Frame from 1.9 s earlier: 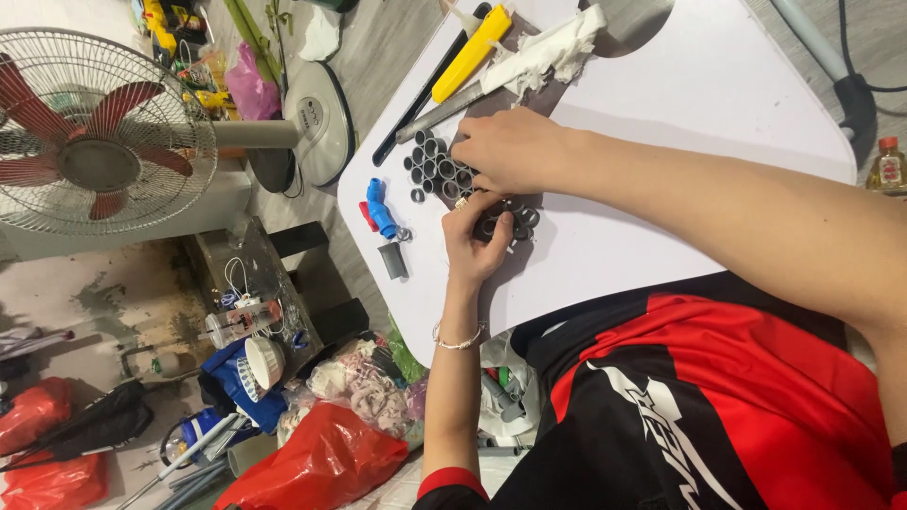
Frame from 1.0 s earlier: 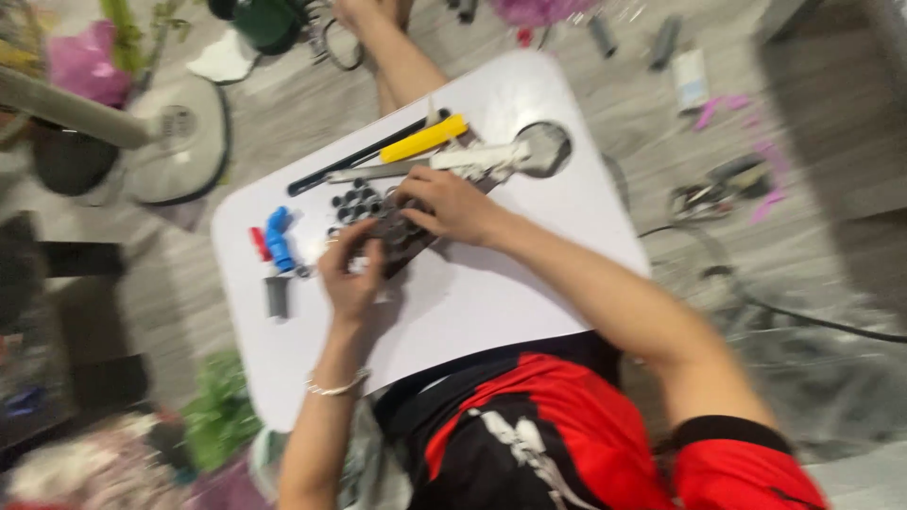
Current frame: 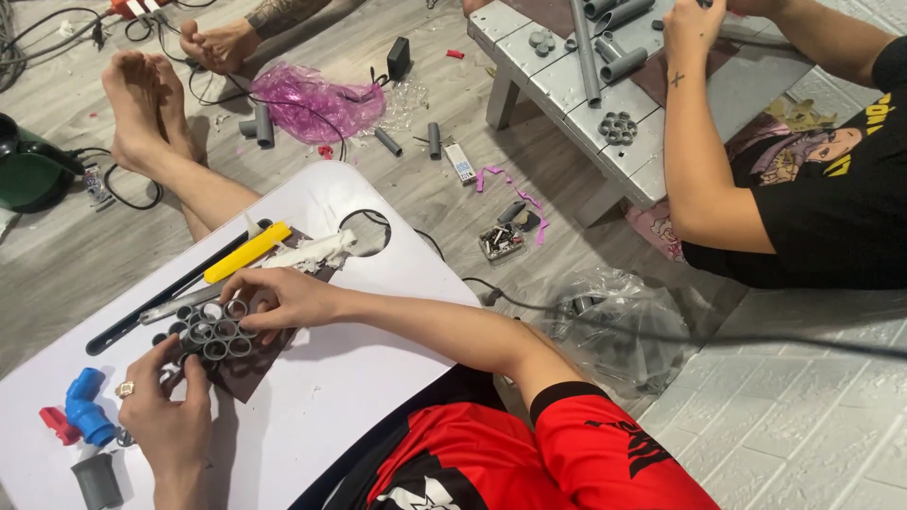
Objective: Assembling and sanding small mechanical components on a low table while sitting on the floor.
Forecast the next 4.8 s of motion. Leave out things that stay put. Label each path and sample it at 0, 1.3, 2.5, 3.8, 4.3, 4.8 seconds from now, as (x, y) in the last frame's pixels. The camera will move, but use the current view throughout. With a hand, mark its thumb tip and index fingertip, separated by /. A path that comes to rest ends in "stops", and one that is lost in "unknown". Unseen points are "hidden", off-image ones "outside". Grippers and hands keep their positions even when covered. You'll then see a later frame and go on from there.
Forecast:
grey cluster of large pipe rings: (220, 331) (202, 357) (179, 365) (184, 367) (176, 370) (154, 365)
brown sandpaper sheet: (255, 361) (238, 329) (236, 338) (236, 340) (231, 341) (233, 334)
left hand: (193, 364)/(176, 339) (224, 353)/(146, 332) (204, 357)/(114, 340) (204, 361)/(117, 342) (199, 363)/(112, 346) (174, 364)/(88, 357)
right hand: (250, 328)/(224, 305) (230, 337)/(182, 292) (235, 351)/(253, 345) (238, 338)/(279, 341) (235, 353)/(280, 353) (226, 381)/(194, 359)

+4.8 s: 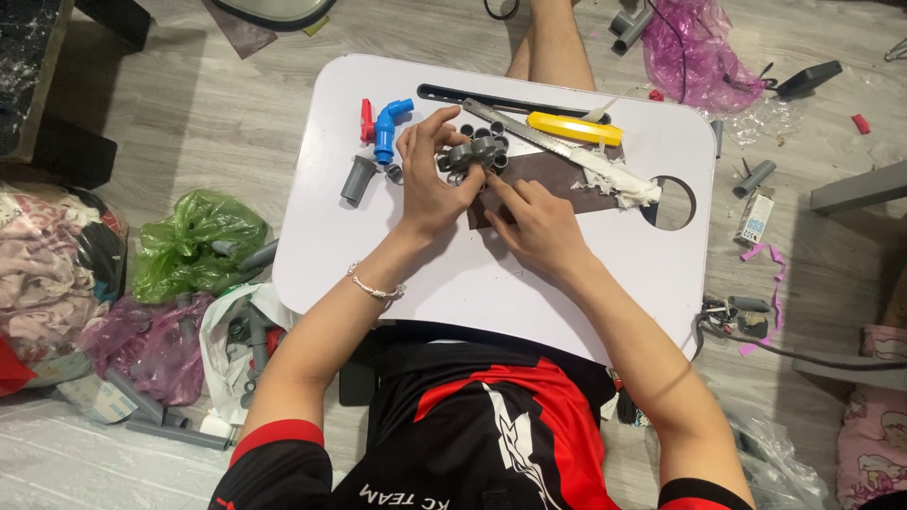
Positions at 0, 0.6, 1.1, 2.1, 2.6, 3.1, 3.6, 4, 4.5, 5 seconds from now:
grey cluster of large pipe rings: (473, 153) (453, 141) (451, 139) (484, 164) (487, 178) (497, 179) (503, 181) (506, 180) (504, 186) (502, 187)
left hand: (476, 164)/(458, 108) (457, 148)/(446, 102) (456, 142)/(451, 107) (494, 165)/(494, 155) (501, 179)/(505, 154) (510, 193)/(507, 170) (515, 198)/(510, 170) (511, 185)/(513, 175) (496, 183)/(508, 170) (496, 184)/(505, 166)
right hand: (490, 210)/(489, 174) (490, 214)/(490, 190) (492, 220)/(490, 196) (486, 211)/(498, 192) (495, 213)/(501, 199) (517, 205)/(518, 200) (506, 202)/(516, 207) (517, 195)/(520, 201) (519, 195)/(518, 187) (520, 194)/(518, 181)

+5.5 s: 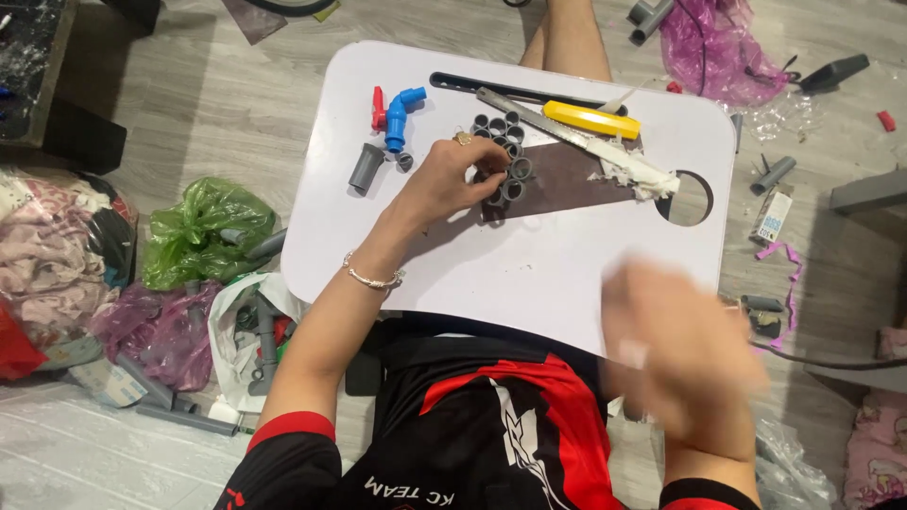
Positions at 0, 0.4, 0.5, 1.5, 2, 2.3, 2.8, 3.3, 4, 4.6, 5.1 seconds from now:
grey cluster of large pipe rings: (506, 177) (508, 183) (510, 185) (507, 176) (506, 176) (502, 175) (501, 174) (505, 172) (498, 170) (494, 173) (485, 154)
thick grey cluster of small pipe rings: (497, 130) (497, 130) (497, 130) (501, 132) (504, 125) (539, 124) (530, 176) (553, 166) (530, 161) (532, 167) (533, 168)
left hand: (501, 180)/(509, 165) (502, 187)/(507, 175) (503, 186)/(508, 173) (499, 186)/(507, 168) (496, 183)/(505, 168) (492, 182)/(502, 164) (491, 175)/(503, 156) (496, 176)/(506, 158) (490, 170)/(500, 155) (511, 195)/(505, 161) (491, 164)/(500, 142)
right hand: (624, 336)/(627, 316) (639, 470)/(652, 495) (643, 472)/(631, 493) (514, 144)/(507, 116) (509, 151)/(521, 110) (543, 154)/(554, 124) (542, 201)/(535, 155) (559, 189)/(547, 148) (531, 188)/(540, 138) (524, 186)/(548, 131) (528, 190)/(545, 128)

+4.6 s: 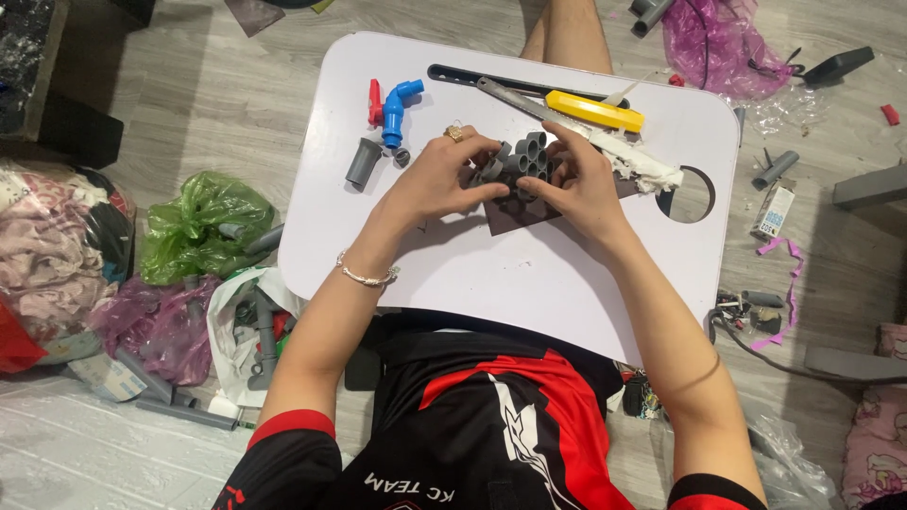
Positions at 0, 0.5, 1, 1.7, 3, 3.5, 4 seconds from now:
grey cluster of large pipe rings: (490, 166) (481, 147) (466, 124) (498, 154) (473, 137) (469, 134) (466, 132)
thick grey cluster of small pipe rings: (529, 160) (531, 161) (516, 178) (517, 178) (516, 178) (515, 173) (514, 160)
thin grey cluster of small pipe rings: hidden (496, 143) (496, 143) hidden (500, 127) (496, 123) (494, 119)
left hand: (507, 188)/(501, 154) (487, 156)/(497, 134) (476, 128)/(478, 109) (502, 169)/(511, 144) (487, 145)/(482, 127) (484, 140)/(478, 123) (481, 136)/(476, 122)
right hand: (520, 179)/(546, 123) (525, 183)/(542, 121) (523, 203)/(523, 127) (518, 204)/(528, 119) (526, 216)/(520, 134) (525, 203)/(523, 136) (529, 176)/(530, 137)

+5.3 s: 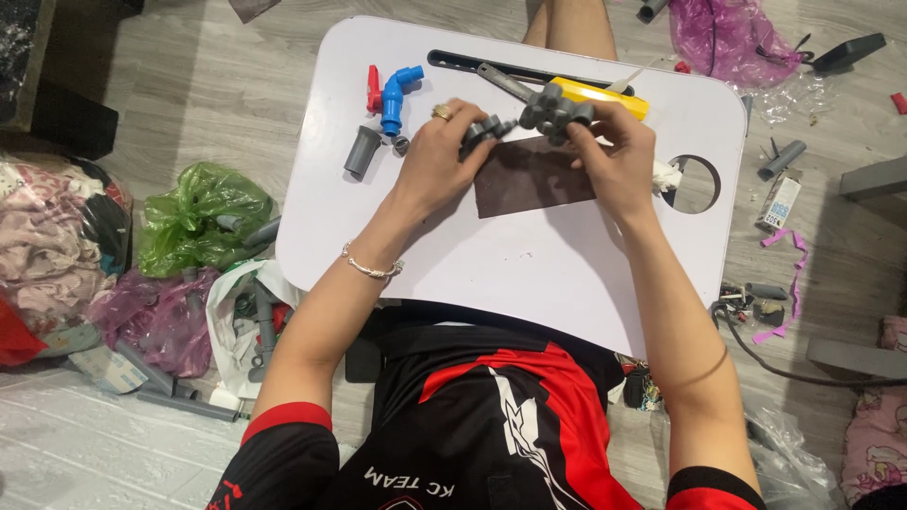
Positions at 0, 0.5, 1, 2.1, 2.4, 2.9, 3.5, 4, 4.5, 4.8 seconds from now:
grey cluster of large pipe rings: (480, 135) (499, 188) (471, 129) (468, 117) (473, 119) (484, 120) (501, 127) (501, 129) (490, 118) (504, 127)
thick grey cluster of small pipe rings: (558, 113) (549, 130) (534, 153) (542, 154) stops
thin grey cluster of small pipe rings: (539, 111) (525, 132) (514, 128) (542, 141) (539, 141) (544, 139) (560, 126) (559, 124) (572, 115) (570, 112)
left hand: (491, 147)/(487, 127) (512, 199)/(515, 186) (499, 137)/(495, 127) (476, 101)/(476, 95) (480, 105)/(480, 97) (484, 109)/(487, 88) (497, 119)/(493, 100) (493, 116)/(494, 107) (498, 126)/(491, 116) (505, 145)/(504, 129)
right hand: (569, 128)/(572, 111) (554, 145)/(557, 120) (543, 147)/(551, 109) (562, 135)/(558, 143) (560, 137)/(556, 145) (567, 130)/(562, 143) (586, 115)/(583, 134) (587, 116)/(580, 131) (579, 122)/(587, 130) (567, 127)/(583, 135)

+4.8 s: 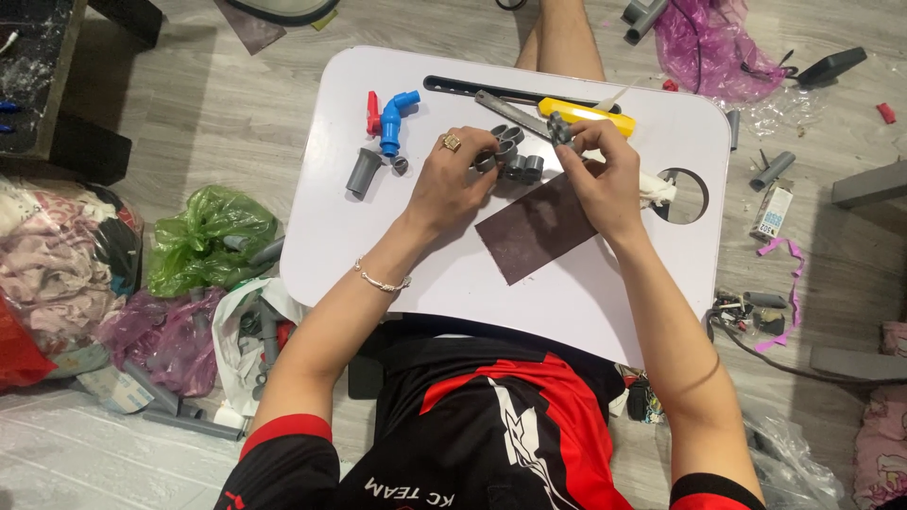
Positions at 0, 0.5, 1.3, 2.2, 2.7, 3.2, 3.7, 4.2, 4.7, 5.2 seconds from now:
grey cluster of large pipe rings: (497, 147) (493, 145) (485, 137) (502, 151) (511, 162) (511, 166) (509, 167) (492, 150) stops
thick grey cluster of small pipe rings: (520, 169) (520, 169) (520, 169) (520, 169) (520, 169) (520, 169) (520, 169) (520, 169) (534, 183) (575, 119)
thin grey cluster of small pipe rings: (560, 132) (559, 132) (583, 158) (530, 158) (536, 163) (535, 164) (534, 162) (517, 150) stops
left hand: (499, 164)/(497, 149) (496, 156)/(495, 144) (491, 143)/(487, 125) (505, 171)/(505, 136) (497, 163)/(508, 150) (501, 172)/(505, 156) (500, 172)/(503, 158) (488, 160)/(476, 156) stops
right hand: (558, 145)/(573, 153) (559, 145)/(569, 151) (564, 165)/(576, 138) (534, 175)/(539, 161) (540, 172)/(543, 154) (541, 173)/(542, 150) (542, 172)/(544, 147) (559, 151)/(567, 126) (508, 211)/(534, 150) (567, 154)/(579, 114)

